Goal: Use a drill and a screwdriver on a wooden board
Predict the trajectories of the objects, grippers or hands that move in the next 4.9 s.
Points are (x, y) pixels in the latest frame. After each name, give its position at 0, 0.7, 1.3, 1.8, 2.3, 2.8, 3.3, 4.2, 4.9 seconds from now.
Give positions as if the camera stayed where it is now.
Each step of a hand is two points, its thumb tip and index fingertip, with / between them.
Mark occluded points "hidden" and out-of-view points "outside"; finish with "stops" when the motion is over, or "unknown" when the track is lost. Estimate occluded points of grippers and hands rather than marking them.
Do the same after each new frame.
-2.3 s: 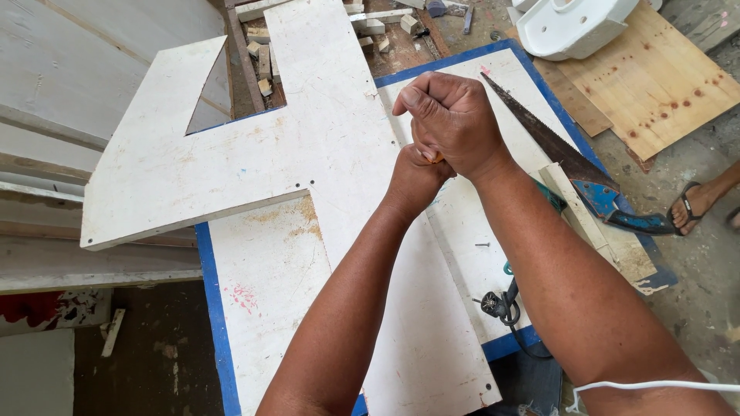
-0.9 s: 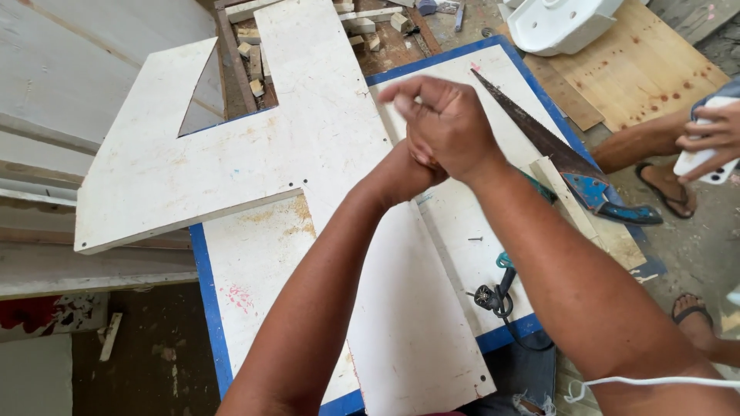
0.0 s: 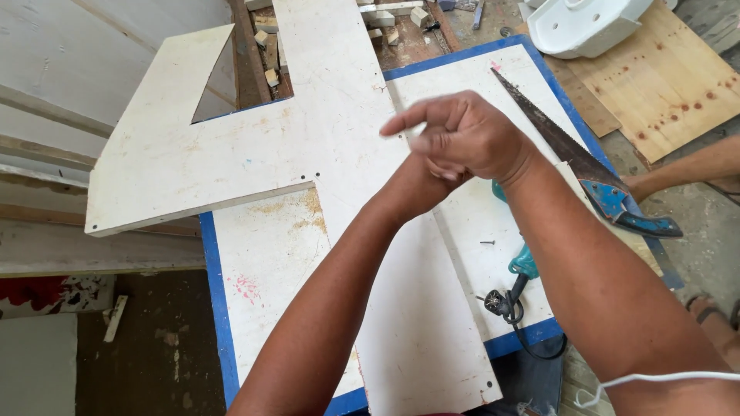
orange-handled screwdriver: (449, 165) (441, 152) (438, 156) (441, 157) (442, 168) (431, 156) (440, 164) (438, 162) (436, 157)
left hand: (464, 153)/(464, 157) (463, 154)/(459, 134) (445, 171)/(457, 154) (455, 164)/(448, 178) (454, 161)/(450, 156) (447, 162)/(441, 180) (451, 163)/(440, 170) (454, 168)/(439, 170) (447, 164)/(446, 174)
right hand: (412, 144)/(384, 134) (401, 137)/(370, 120) (397, 144)/(370, 126) (442, 86)/(420, 85) (405, 122)/(386, 113) (437, 80)/(421, 80) (419, 93)/(402, 88) (417, 98)/(398, 94) (409, 109)/(386, 99)

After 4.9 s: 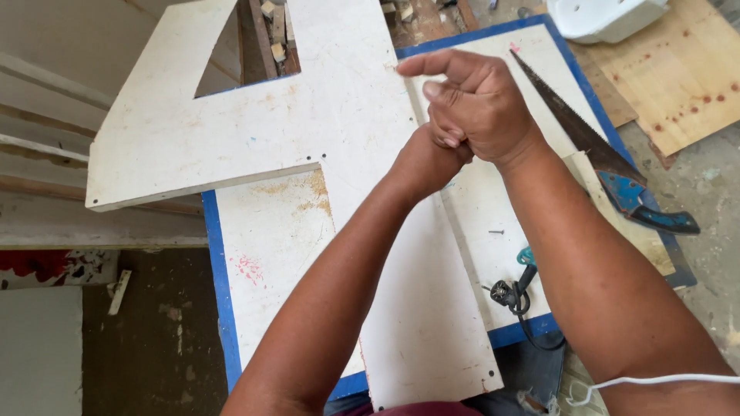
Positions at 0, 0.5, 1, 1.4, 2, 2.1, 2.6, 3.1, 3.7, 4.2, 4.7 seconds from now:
orange-handled screwdriver: (451, 141) (437, 138) (446, 132) (453, 127) (433, 132) (435, 131) (455, 122) (656, 195) (600, 279) (580, 271) (572, 274)
left hand: (460, 149)/(459, 159) (454, 144)/(448, 161) (477, 142)/(479, 145) (460, 152)/(454, 166) (438, 176)/(441, 175) (441, 182)/(445, 178) (427, 234)/(419, 202) (377, 331)/(356, 292) (373, 327)/(342, 287) (382, 362)/(354, 317) (351, 238)/(325, 228)
right hand: (426, 87)/(402, 76) (423, 77)/(401, 72) (464, 68)/(444, 58) (428, 94)/(403, 97) (401, 98)/(390, 99) (404, 97)/(391, 101) (413, 127)/(427, 118) (657, 209)/(679, 202) (592, 301)/(610, 282) (574, 274)/(583, 257) (445, 287)/(467, 252)

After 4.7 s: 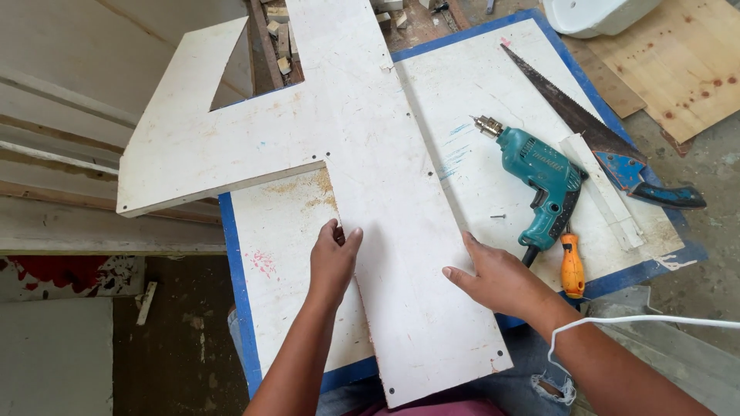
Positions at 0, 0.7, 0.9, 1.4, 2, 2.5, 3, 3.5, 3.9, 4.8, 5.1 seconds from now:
white 4-shaped wooden board: (343, 132) (313, 133) (315, 135) (348, 174) (356, 168) (350, 167) (348, 173) (346, 190) (337, 184) stops
orange-handled screwdriver: (570, 248) (570, 248) (570, 248) (579, 246) (607, 227) stops
teal corded electric drill: (543, 171) (543, 171) (543, 171) (543, 171) (547, 172) (559, 161) (635, 221) (611, 232) (606, 235) (579, 230) (575, 222)
left hand: (357, 229)/(333, 223) (289, 202)/(271, 226) (278, 211)/(269, 237) (275, 229)/(272, 241) (411, 229)/(382, 192) (435, 205)/(471, 142) (426, 205)/(463, 151) (417, 228)/(454, 184) (414, 231)/(454, 186) (405, 233)/(442, 186) (408, 233)/(436, 186)
right hand: (449, 270)/(469, 237) (374, 321)/(380, 298) (440, 285)/(431, 260) (571, 246)/(571, 235) (529, 185)/(593, 167) (543, 185)/(586, 136) (615, 247)/(670, 222) (595, 256)/(649, 235) (594, 253)/(658, 236) (564, 237)/(602, 202) (555, 224)/(599, 194)

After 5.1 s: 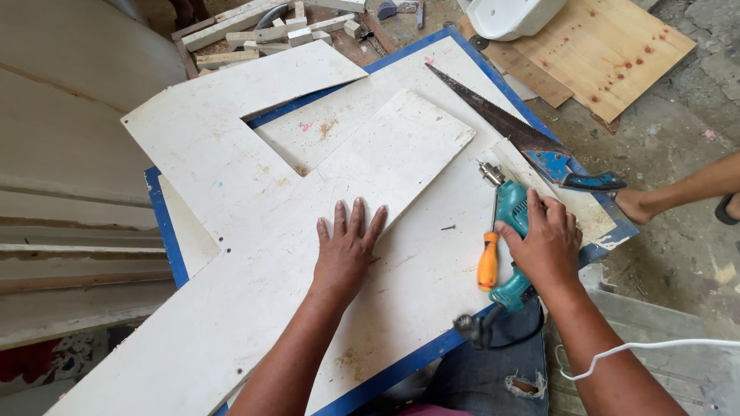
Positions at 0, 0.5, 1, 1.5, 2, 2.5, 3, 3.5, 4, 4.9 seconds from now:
teal corded electric drill: (517, 220) (526, 219) (526, 219) (526, 219) (526, 219) (526, 219) (526, 219) (526, 219) (526, 219) (538, 221)
left hand: (366, 257)/(384, 208) (385, 235)/(382, 210) (408, 213)/(395, 187) (410, 206)/(397, 180) (410, 207)/(403, 181) (412, 205)/(403, 180) (364, 212)/(369, 190) (398, 221)/(411, 207) (412, 216)/(412, 213) (427, 187)/(429, 193)
right hand: (500, 225)/(533, 190) (482, 158)/(482, 138) (453, 139)/(448, 118) (446, 137)/(451, 119) (442, 141)/(447, 125) (406, 173)/(417, 150) (405, 172)/(415, 147) (417, 172)/(414, 157) (532, 292)/(556, 281) (561, 249)/(537, 247)

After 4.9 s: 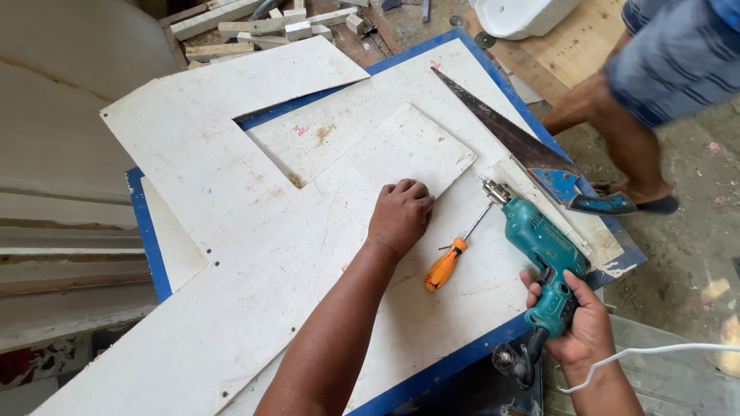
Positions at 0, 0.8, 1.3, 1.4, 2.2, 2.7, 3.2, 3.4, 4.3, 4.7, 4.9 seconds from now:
teal corded electric drill: (545, 247) (542, 165) (526, 135) (526, 134) (501, 110) (503, 113) (500, 110) (501, 104) (513, 85) (518, 76) (521, 75)
left hand: (428, 201)/(429, 207) (428, 209)/(447, 186) (432, 210)/(447, 186) (432, 209)/(448, 187) (432, 209)/(446, 186) (430, 210)/(446, 185) (430, 211)/(446, 186) (430, 209)/(447, 185) (418, 232)/(442, 203) (439, 205)/(442, 194) (459, 201)/(447, 152)
right hand: (565, 273)/(539, 267) (563, 198)/(570, 188) (544, 155)/(560, 122) (545, 152)/(555, 118) (526, 133)/(517, 112) (525, 132)/(519, 118) (529, 129)/(529, 120) (537, 126)/(537, 120) (530, 149)/(516, 133) (539, 148)/(525, 123) (533, 146)/(521, 123)

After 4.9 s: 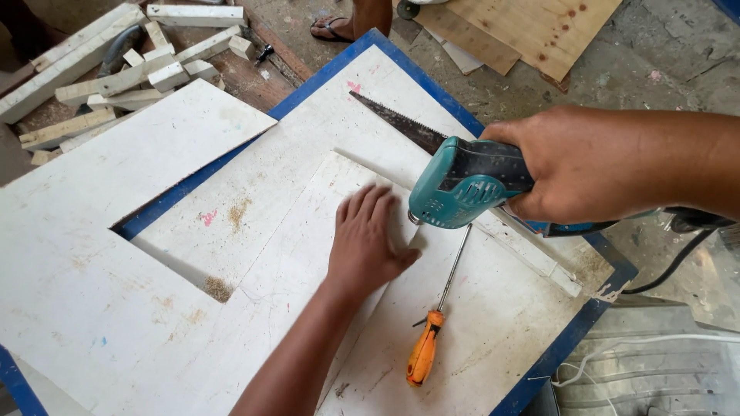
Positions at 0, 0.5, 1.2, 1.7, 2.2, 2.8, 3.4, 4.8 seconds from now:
orange-handled screwdriver: (434, 324) (434, 324) (434, 324) (434, 324) (434, 324) (434, 324) (434, 324) (365, 409)
teal corded electric drill: (471, 180) (468, 196) (441, 270) (424, 254) (427, 259) (431, 265) (535, 267) (504, 274)
left hand: (423, 254)/(396, 196) (423, 253)/(418, 209) (371, 323)/(394, 283) (379, 317)/(393, 288) (377, 316)/(395, 289) (379, 315)/(395, 287) (376, 306)/(387, 291) outside
right hand: (501, 216)/(478, 176) (507, 228)/(493, 200) (487, 303)/(477, 277) (465, 275)/(443, 228) (469, 284)/(441, 224) (469, 302)/(443, 224) (546, 300)/(537, 282) (513, 296)/(495, 288)

